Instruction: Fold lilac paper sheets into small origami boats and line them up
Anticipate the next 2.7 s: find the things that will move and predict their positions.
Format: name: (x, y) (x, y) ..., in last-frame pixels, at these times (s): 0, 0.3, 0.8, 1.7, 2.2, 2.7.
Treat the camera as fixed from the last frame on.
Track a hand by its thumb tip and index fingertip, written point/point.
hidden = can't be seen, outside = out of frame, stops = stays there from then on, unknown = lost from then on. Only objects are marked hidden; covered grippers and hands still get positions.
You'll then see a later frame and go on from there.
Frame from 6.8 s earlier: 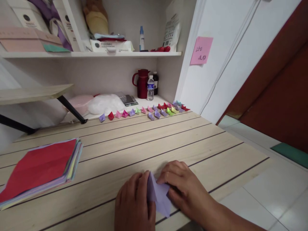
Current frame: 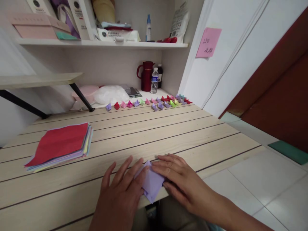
folded lilac paper: (152, 181) (157, 178) (157, 178) (156, 181) (154, 178) (155, 181)
left hand: (137, 185)/(149, 169) (146, 185)/(153, 175) (146, 179)/(153, 175) (141, 177)/(143, 175) (150, 183)/(143, 175) (150, 179)/(144, 181)
right hand: (167, 184)/(151, 168) (172, 179)/(156, 164) (165, 183)/(154, 167) (167, 194)/(157, 170) (162, 172)/(162, 174) (161, 182)/(157, 175)

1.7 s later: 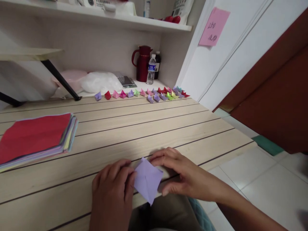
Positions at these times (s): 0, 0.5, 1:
left hand: (132, 175)/(134, 172) (141, 181)/(134, 173) (142, 176)/(135, 180)
right hand: (160, 194)/(150, 168) (155, 170)/(155, 172) (153, 182)/(150, 173)

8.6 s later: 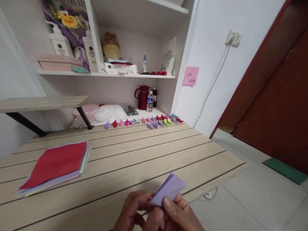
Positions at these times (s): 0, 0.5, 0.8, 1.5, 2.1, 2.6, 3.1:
folded lilac paper: (155, 221) (157, 214) (156, 206) (154, 201) (158, 203) (159, 211) (155, 200)

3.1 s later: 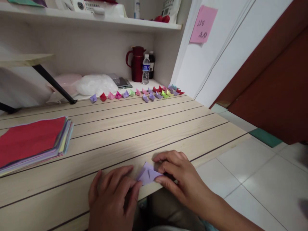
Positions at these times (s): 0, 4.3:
left hand: (136, 186)/(135, 186) (139, 173)/(131, 180)
right hand: (157, 178)/(160, 177) (156, 171)/(148, 162)

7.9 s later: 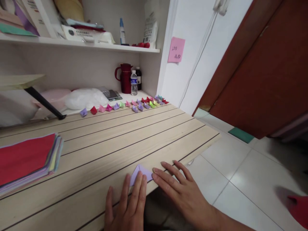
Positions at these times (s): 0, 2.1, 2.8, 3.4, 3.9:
folded lilac paper: (141, 175) (141, 161) (119, 124) (118, 128) (122, 131)
right hand: (167, 185)/(152, 177) (143, 162)/(147, 165) (119, 119)/(123, 126) (125, 116)/(121, 120) (121, 123)/(117, 119)

